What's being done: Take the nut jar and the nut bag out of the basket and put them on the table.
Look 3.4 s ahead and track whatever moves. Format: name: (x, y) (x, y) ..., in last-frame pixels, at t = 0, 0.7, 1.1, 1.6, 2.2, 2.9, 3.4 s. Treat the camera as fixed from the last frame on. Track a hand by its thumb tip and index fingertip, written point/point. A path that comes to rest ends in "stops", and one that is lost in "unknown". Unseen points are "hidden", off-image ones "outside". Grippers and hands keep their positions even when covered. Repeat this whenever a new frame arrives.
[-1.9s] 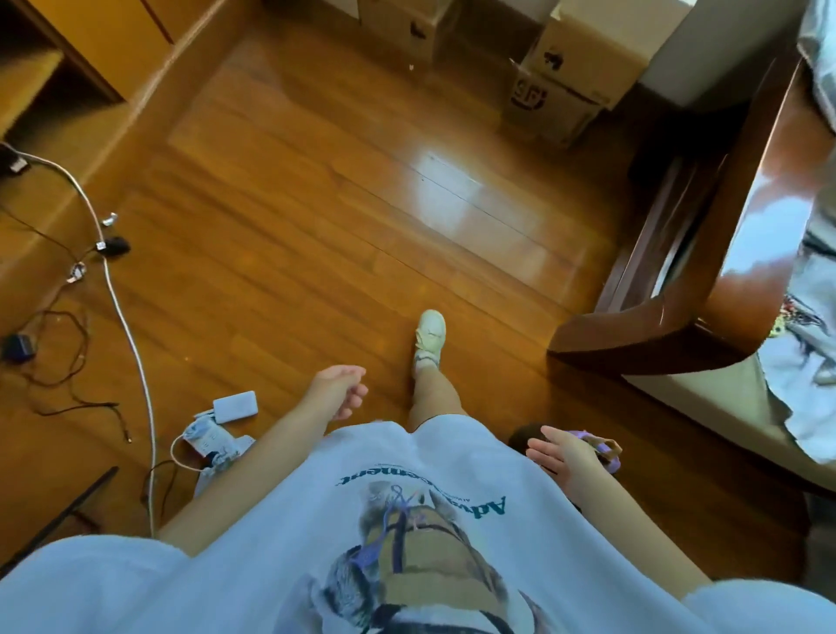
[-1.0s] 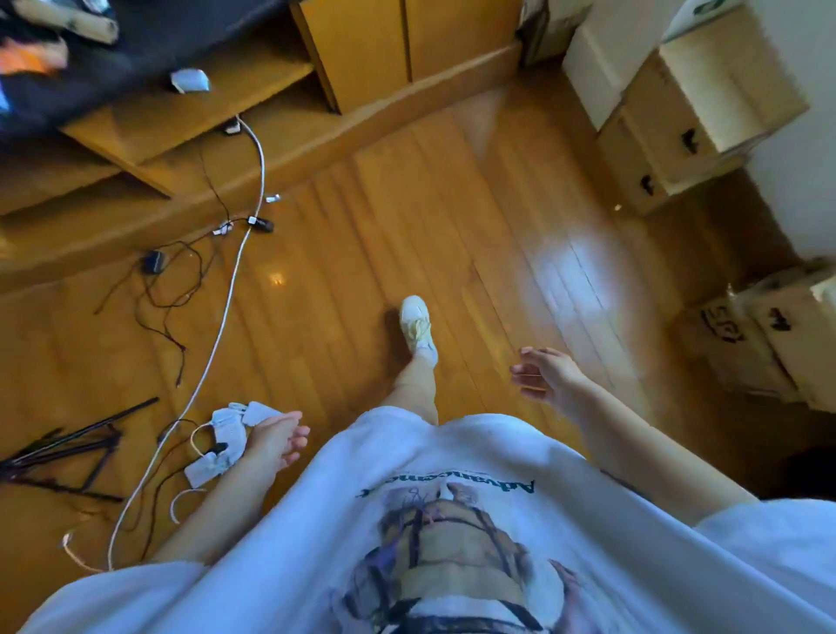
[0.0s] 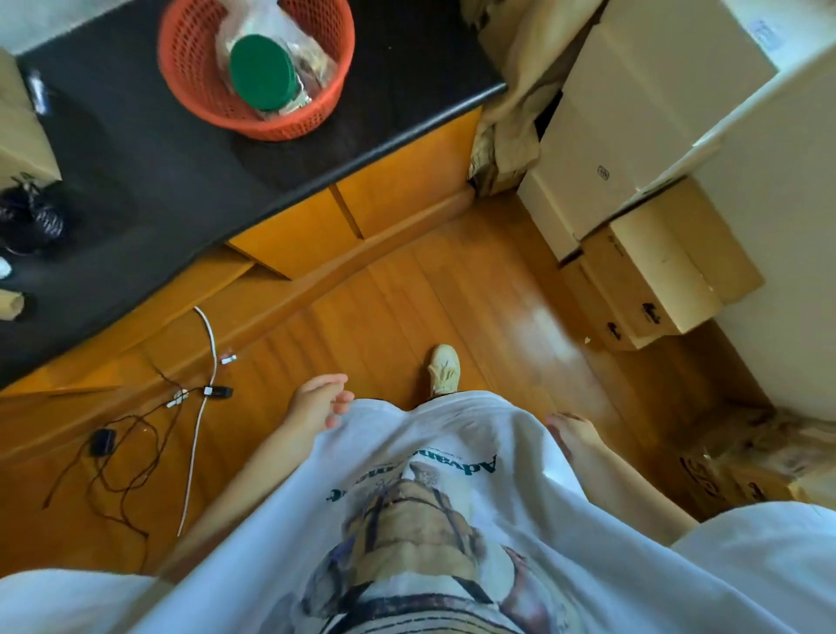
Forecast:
clear nut jar with green lid: (269, 78) (269, 78) (269, 78) (271, 73) (244, 22) outside (249, 54)
clear zip bag of nuts: (315, 65) (315, 65) (315, 65) (308, 55) (304, 66) (350, 26) (357, 218)
left hand: (339, 384)/(347, 378) (238, 295)/(244, 295) (229, 126)/(228, 116) (283, 99)/(239, 59) (267, 55)/(224, 5) outside (244, 25)/(292, 29)
right hand: (543, 424)/(543, 420) (407, 179)/(407, 187) (377, 107)/(377, 112) (319, 67)/(310, 41) (309, 71)/(303, 47) (327, 19)/(351, 21) (369, 194)/(363, 200)

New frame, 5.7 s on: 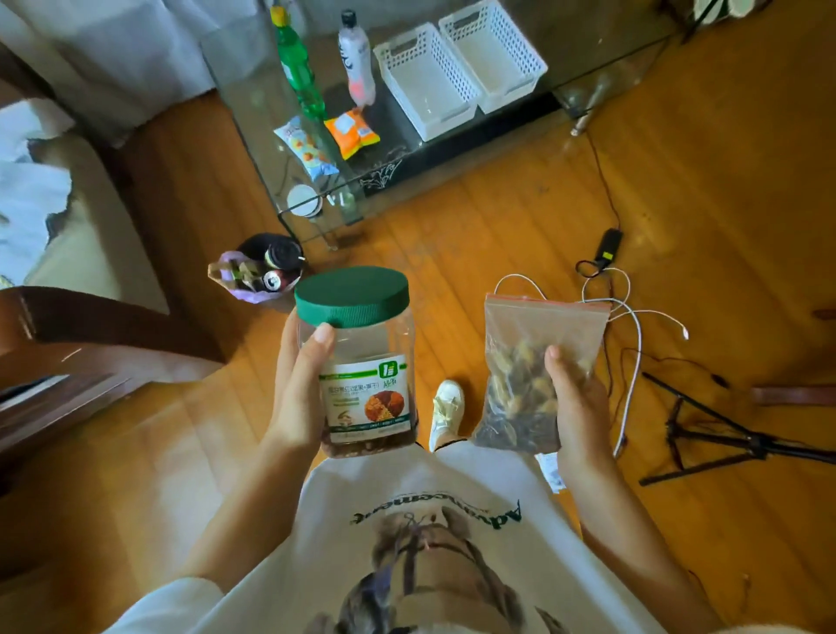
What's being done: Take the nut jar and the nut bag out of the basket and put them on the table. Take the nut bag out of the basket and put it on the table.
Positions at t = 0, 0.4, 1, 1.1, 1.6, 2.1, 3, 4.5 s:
clear nut jar with green lid: (361, 362) (407, 188) outside outside outside outside (340, 24) hidden
clear zip bag of nuts: hidden (548, 207) outside outside outside outside (390, 12) hidden
left hand: (333, 325)/(335, 311) (399, 131)/(387, 160) outside outside outside outside (345, 37)/(303, 26) (390, 412)/(394, 408)

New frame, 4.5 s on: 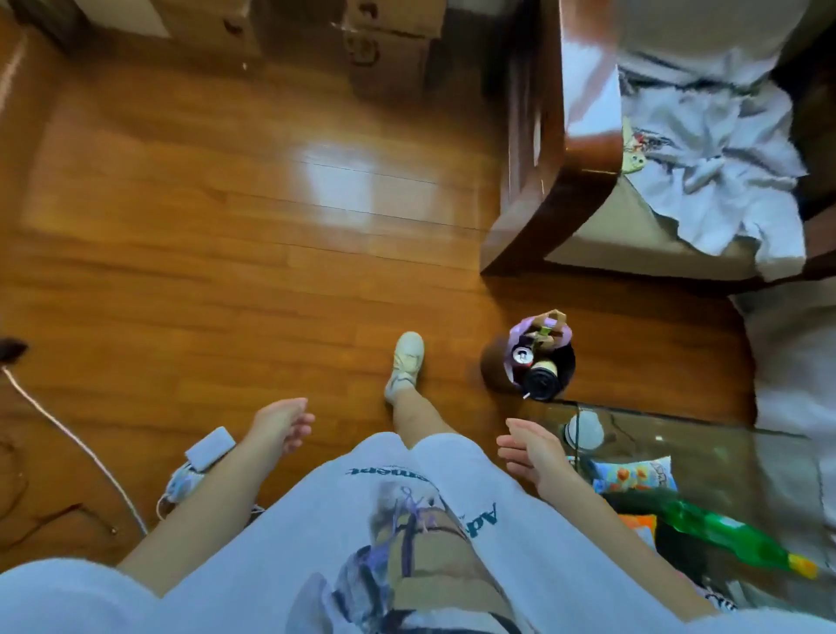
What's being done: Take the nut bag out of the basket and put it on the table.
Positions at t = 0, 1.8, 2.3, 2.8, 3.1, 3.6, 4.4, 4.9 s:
left hand: (305, 402)/(310, 406) outside outside outside outside outside outside outside

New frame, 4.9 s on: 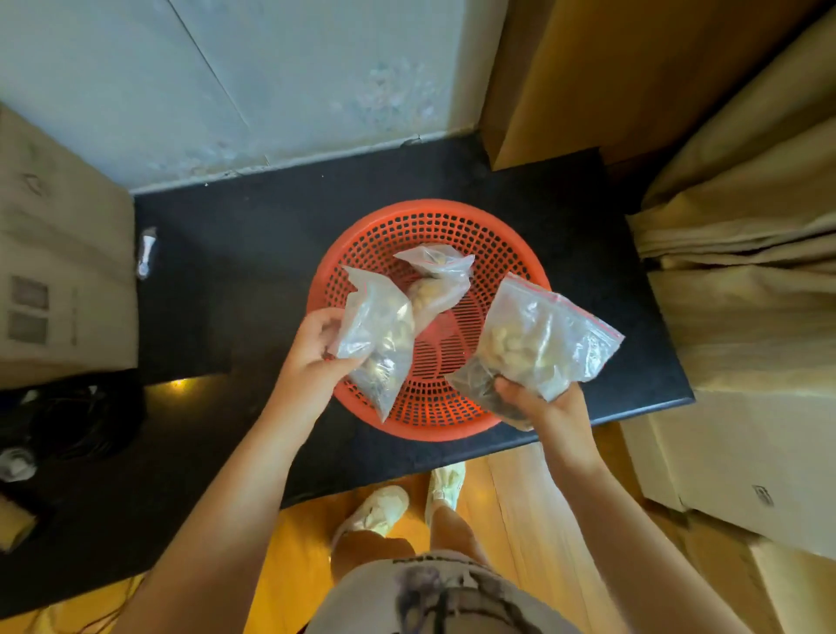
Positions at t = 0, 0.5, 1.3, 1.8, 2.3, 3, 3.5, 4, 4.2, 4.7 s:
clear zip bag of nuts: (376, 340) (402, 482) outside outside hidden hidden hidden hidden hidden hidden
clear zip bag of nuts: (536, 350) outside outside hidden hidden hidden hidden hidden hidden hidden
left hand: (368, 353)/(358, 314) (369, 484)/(422, 488) outside unknown
right hand: (497, 389)/(507, 350) outside/(599, 615) outside unknown

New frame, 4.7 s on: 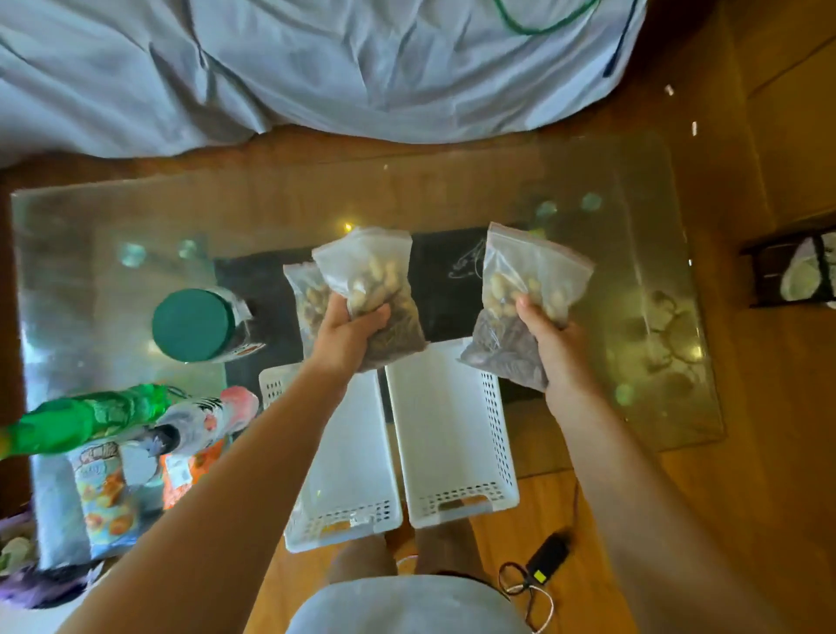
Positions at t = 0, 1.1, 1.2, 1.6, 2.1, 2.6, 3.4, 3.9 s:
clear zip bag of nuts: (371, 297) (400, 300) (399, 301) (403, 292) (397, 307) (397, 307) hidden hidden
clear zip bag of nuts: (525, 307) (470, 277) (472, 278) (475, 279) (438, 415) hidden hidden hidden
left hand: (385, 301)/(368, 282) (413, 302)/(386, 294) (411, 300)/(382, 293) (398, 322)/(381, 315) outside outside outside outside
right hand: (524, 290)/(533, 293) (462, 287)/(476, 288) (466, 286)/(482, 285) (469, 301)/(484, 279) (333, 612)/(316, 595) outside outside outside

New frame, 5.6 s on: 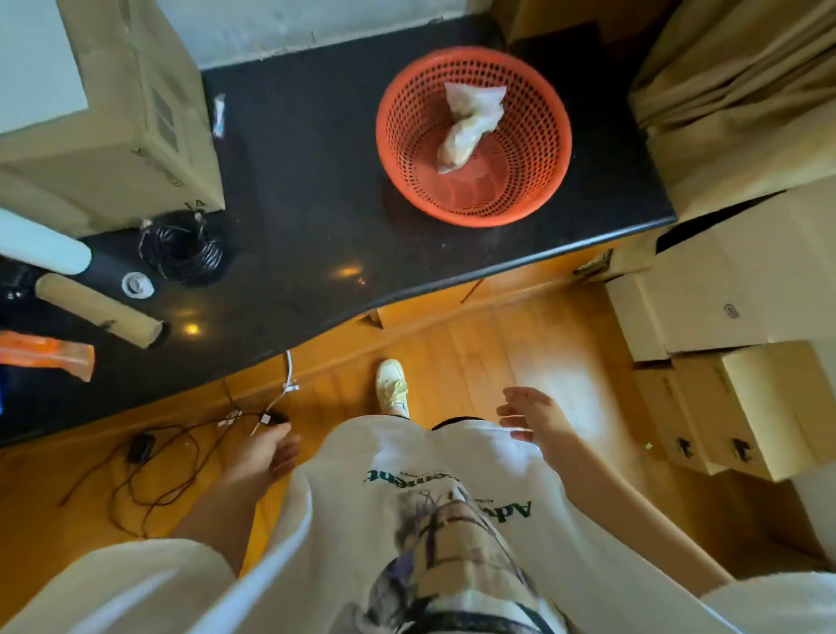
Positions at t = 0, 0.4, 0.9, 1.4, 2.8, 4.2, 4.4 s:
clear zip bag of nuts: (460, 142) (460, 142) (460, 142) (465, 138) (554, 329) outside outside
clear zip bag of nuts: (475, 102) (475, 102) (475, 102) (468, 100) (683, 548) outside outside
left hand: (291, 428)/(299, 427) (401, 227)/(413, 221) (471, 170)/(449, 148) (474, 136)/(451, 125) (575, 331)/(572, 328) outside outside
right hand: (509, 399)/(502, 394) (547, 314)/(537, 305) (517, 137)/(513, 115) (476, 121)/(477, 93) (656, 538)/(663, 512) outside outside

